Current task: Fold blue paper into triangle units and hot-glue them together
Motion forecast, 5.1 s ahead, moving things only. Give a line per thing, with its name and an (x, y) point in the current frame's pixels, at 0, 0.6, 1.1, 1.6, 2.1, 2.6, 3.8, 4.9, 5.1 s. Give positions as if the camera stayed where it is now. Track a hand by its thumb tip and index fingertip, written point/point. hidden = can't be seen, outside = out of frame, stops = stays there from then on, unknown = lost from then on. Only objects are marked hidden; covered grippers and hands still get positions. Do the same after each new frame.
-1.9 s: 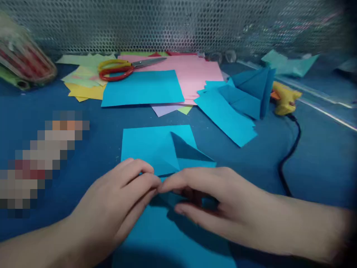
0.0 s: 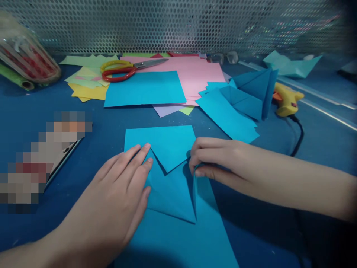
blue origami paper being folded: (170, 186) (171, 194) (176, 193) (177, 199) (173, 202) (176, 197) stops
left hand: (147, 184)/(156, 163) (143, 195)/(170, 184) (165, 226)/(185, 192) (173, 243)/(169, 185) (170, 246)/(168, 181) (163, 225)/(169, 177) (154, 217)/(163, 175) (151, 211)/(164, 174) (154, 206)/(167, 168)
right hand: (192, 171)/(193, 183) (180, 205)/(194, 181) (193, 178)/(178, 174) unknown

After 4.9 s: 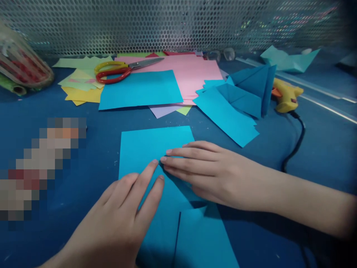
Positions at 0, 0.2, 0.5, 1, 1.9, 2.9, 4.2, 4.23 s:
left hand: (149, 218)/(161, 179) (152, 212)/(164, 172) (170, 233)/(163, 171) (174, 254)/(167, 173) (173, 257)/(169, 171) (168, 257)/(170, 181) (171, 265)/(169, 180) (171, 264)/(169, 180)
right hand: (186, 181)/(165, 174) (191, 188)/(174, 183) (192, 188)/(175, 183) (190, 186)/(176, 184) (195, 184)/(178, 178) (201, 187)/(187, 198) (186, 182)/(165, 166) (188, 184)/(165, 168)

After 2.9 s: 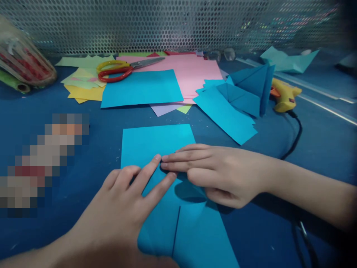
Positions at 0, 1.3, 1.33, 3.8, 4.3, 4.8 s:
blue origami paper being folded: (172, 201) (170, 199) (170, 199) (153, 198) (154, 189) (155, 189)
left hand: (168, 248)/(170, 176) (170, 255)/(169, 175) (170, 254)/(169, 175) unknown
right hand: (200, 181)/(187, 191) (186, 176)/(165, 160) (187, 178)/(166, 163) (184, 224)/(178, 220) (168, 235)/(168, 225) (169, 211)/(177, 223)

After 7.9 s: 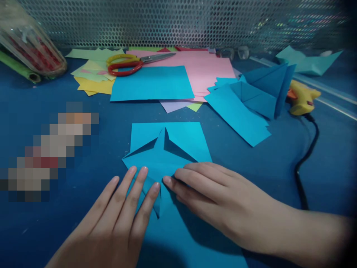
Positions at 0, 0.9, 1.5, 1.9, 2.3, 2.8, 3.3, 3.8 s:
blue origami paper being folded: (161, 167) (158, 168) (157, 169) (157, 170) (158, 171) (157, 170) (158, 170) (178, 168)
left hand: (143, 220)/(158, 184) (137, 232)/(152, 191) (129, 234)/(150, 189) (124, 232)/(149, 190) (127, 231)/(150, 190) (130, 228)/(152, 191) (141, 242)/(154, 194) (164, 252)/(165, 206)
right hand: (187, 197)/(173, 190) (178, 256)/(157, 192) (176, 223)/(156, 191) (175, 232)/(147, 192) (174, 241)/(146, 207) (174, 239)/(150, 219) (184, 266)/(144, 234) (210, 159)/(191, 151)

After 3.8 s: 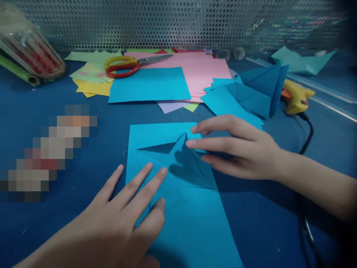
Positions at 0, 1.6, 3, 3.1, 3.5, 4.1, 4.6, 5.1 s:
blue origami paper being folded: (174, 167) (170, 173) (166, 156) (166, 156) (162, 154) (169, 157) (168, 168) (170, 176)
right hand: (204, 158)/(186, 150) (202, 178)/(184, 161) (196, 153)/(172, 147) (193, 163)/(171, 153) (173, 215)/(155, 171) (190, 186)/(194, 170) (184, 166)/(178, 150) (187, 163)/(178, 162)

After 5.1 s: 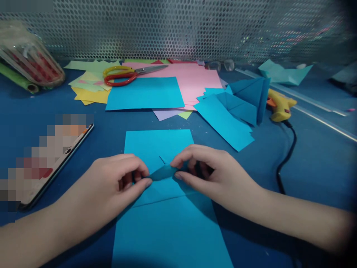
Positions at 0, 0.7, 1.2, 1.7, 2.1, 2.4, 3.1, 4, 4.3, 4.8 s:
blue origami paper being folded: (163, 183) (163, 182) (160, 178) (162, 174) (161, 170) (159, 175) (171, 167) (156, 150) (155, 153) (151, 152)
left hand: (148, 175)/(147, 184) (142, 177)/(154, 179) (155, 199)/(149, 182) (149, 189)/(155, 175) (153, 190)/(150, 172) (163, 203)/(155, 175) (150, 190)/(144, 143) (138, 153)/(142, 136) (147, 161)/(143, 128) (142, 161)/(136, 125)
right hand: (179, 170)/(171, 169) (180, 170)/(170, 178) (169, 221)/(168, 180) (174, 193)/(170, 174) (177, 184)/(171, 174) (169, 187)/(170, 174) (182, 181)/(169, 183) (184, 159)/(166, 142) (180, 168)/(167, 145) (179, 161)/(185, 166)

